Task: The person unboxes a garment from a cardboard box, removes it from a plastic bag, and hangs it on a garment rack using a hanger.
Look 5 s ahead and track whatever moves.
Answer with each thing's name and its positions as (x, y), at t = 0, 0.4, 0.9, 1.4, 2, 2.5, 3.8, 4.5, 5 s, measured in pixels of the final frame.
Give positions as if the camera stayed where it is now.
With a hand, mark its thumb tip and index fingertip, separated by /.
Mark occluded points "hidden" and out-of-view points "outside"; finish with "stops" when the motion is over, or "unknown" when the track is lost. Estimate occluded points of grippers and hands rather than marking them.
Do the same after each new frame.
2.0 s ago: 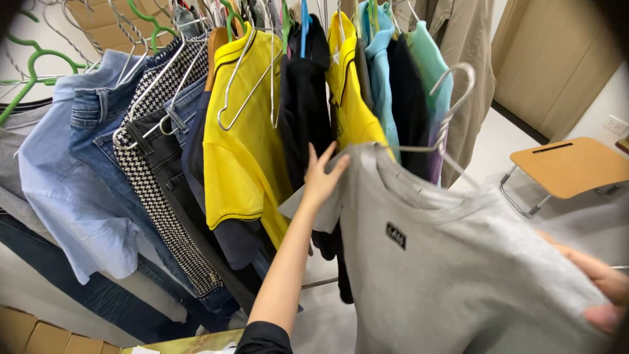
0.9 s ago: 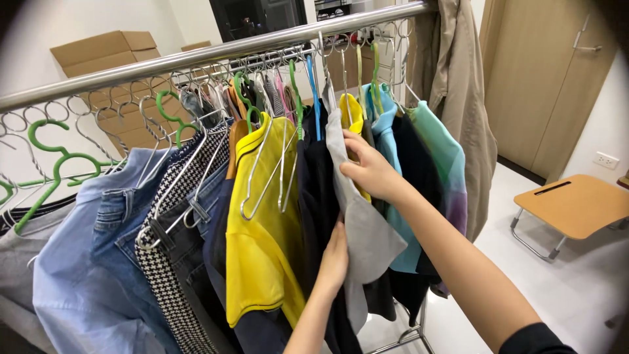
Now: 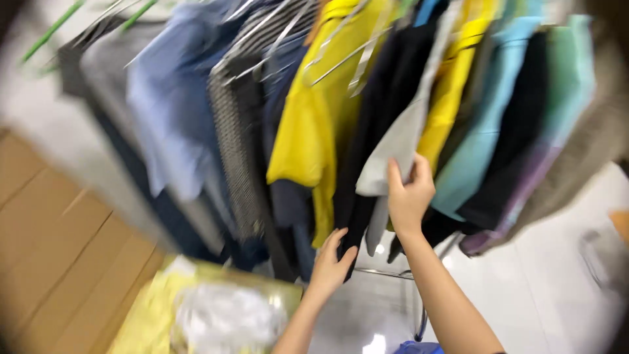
gray t-shirt: (395, 157) (359, 240) hidden hidden hidden hidden hidden hidden hidden
left hand: (352, 250)/(345, 230) outside outside outside outside unknown
right hand: (394, 162)/(402, 157) (280, 305)/(276, 299) outside outside outside outside outside outside outside

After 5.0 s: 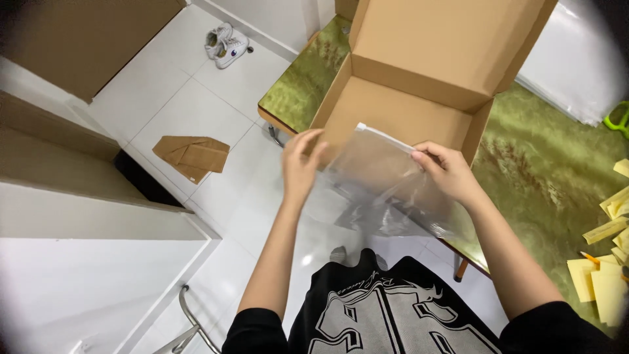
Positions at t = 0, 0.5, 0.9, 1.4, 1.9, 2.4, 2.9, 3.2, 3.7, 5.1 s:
clear plastic zip bag: (383, 187) (375, 193) (351, 193) (317, 182) (340, 158) (368, 155) (361, 154) (361, 152) (377, 143) (355, 157)
left hand: (327, 141)/(322, 128) (361, 147)/(357, 137) (345, 146)/(344, 143) (260, 120)/(260, 118) (236, 108)/(238, 109) (289, 137)/(276, 126) (303, 152)/(292, 143) (298, 150)/(294, 152) (279, 101)/(290, 88) (308, 184)/(307, 183)
right hand: (414, 156)/(410, 156) (373, 151)/(368, 139) (350, 147)/(349, 151) (341, 164)/(345, 168) (451, 108)/(445, 117) (468, 91)/(464, 93) (415, 187)/(436, 163) (428, 193)/(432, 174) (517, 120)/(522, 113) (422, 167)/(438, 151)

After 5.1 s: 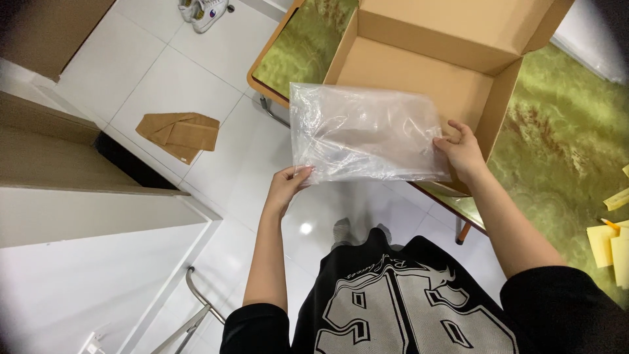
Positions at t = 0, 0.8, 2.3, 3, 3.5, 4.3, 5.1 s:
clear plastic zip bag: (364, 135) (360, 132) (602, 17) outside stops
plain cardboard mailer box: (423, 88) (423, 88) (423, 88) (423, 88) (420, 89) (446, 65) (430, 80)
left hand: (313, 168)/(312, 165) (296, 158)/(287, 152) (579, 58)/(586, 51) (473, 144)/(472, 118) (390, 169)/(389, 171) (376, 138)/(377, 136) (351, 126)/(337, 119)
right hand: (434, 140)/(450, 122) (423, 165)/(427, 146) (623, 73)/(625, 68) (593, 3)/(583, 10) outside (564, 82)/(584, 50) (518, 152)/(519, 124)

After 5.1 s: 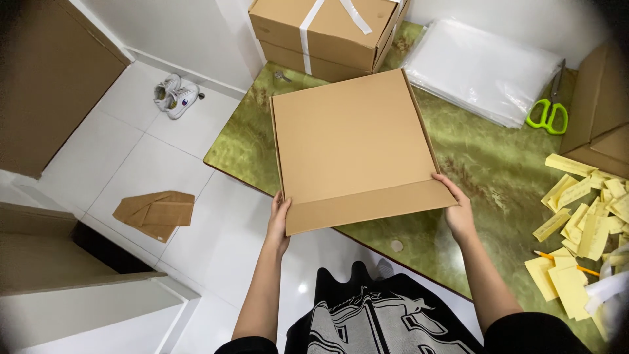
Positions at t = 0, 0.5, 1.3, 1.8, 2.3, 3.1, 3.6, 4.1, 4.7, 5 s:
plain cardboard mailer box: (354, 148) (366, 139) (416, 124) (415, 131) (413, 161) hidden hidden hidden hidden hidden
left hand: (289, 197)/(280, 191) (267, 174)/(279, 166) (261, 117)/(283, 99) (289, 119)/(292, 113) (295, 161)/(282, 135) outside unknown
right hand: (443, 199)/(436, 175) (462, 177)/(457, 161) (553, 118)/(549, 98) (531, 135)/(543, 95) (538, 189)/(561, 172) unknown

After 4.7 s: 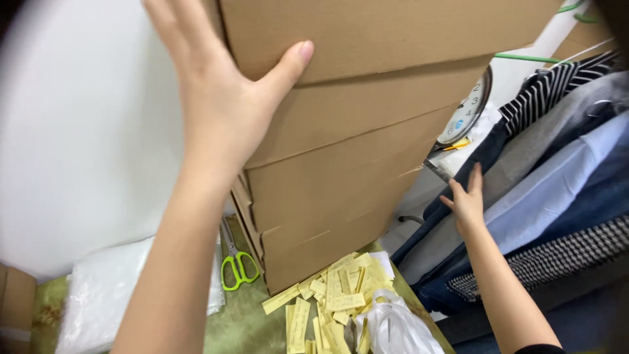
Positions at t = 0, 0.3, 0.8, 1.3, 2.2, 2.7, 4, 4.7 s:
plain cardboard mailer box: (378, 29) (346, 51) (346, 51) hidden hidden hidden hidden hidden
cardboard box tied with white ribbon: outside outside outside outside outside (82, 353) outside outside
left hand: (304, 45)/outside (264, 124)/(141, 41) outside outside outside outside outside outside
right hand: (452, 180)/(478, 164) (404, 232)/(405, 214) outside/(214, 332) outside outside outside outside outside

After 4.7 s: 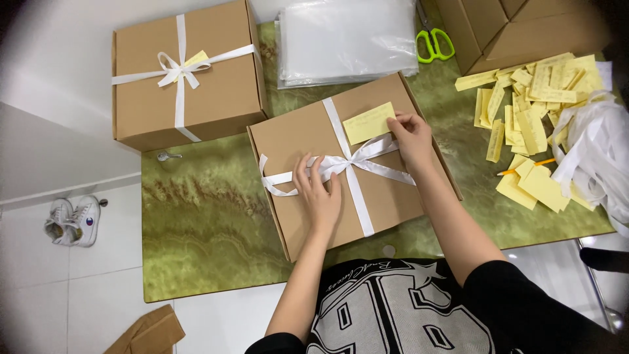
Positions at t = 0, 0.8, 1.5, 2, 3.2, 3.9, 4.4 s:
yellow paper note: (370, 123) (390, 154) (406, 155) (477, 165) (433, 164) (415, 165) (417, 173)
left hand: (333, 176)/(323, 159) (371, 157)/(370, 141) (387, 150)/(387, 145) (473, 148)/(470, 146) (421, 160)/(416, 119) (408, 168)/(399, 130) (407, 154)/(405, 152)
right hand: (386, 119)/(390, 121) (404, 144)/(410, 133) (425, 148)/(429, 142) (509, 173)/(524, 160) (466, 162)/(469, 154) (446, 158)/(452, 138) (443, 164)/(445, 155)

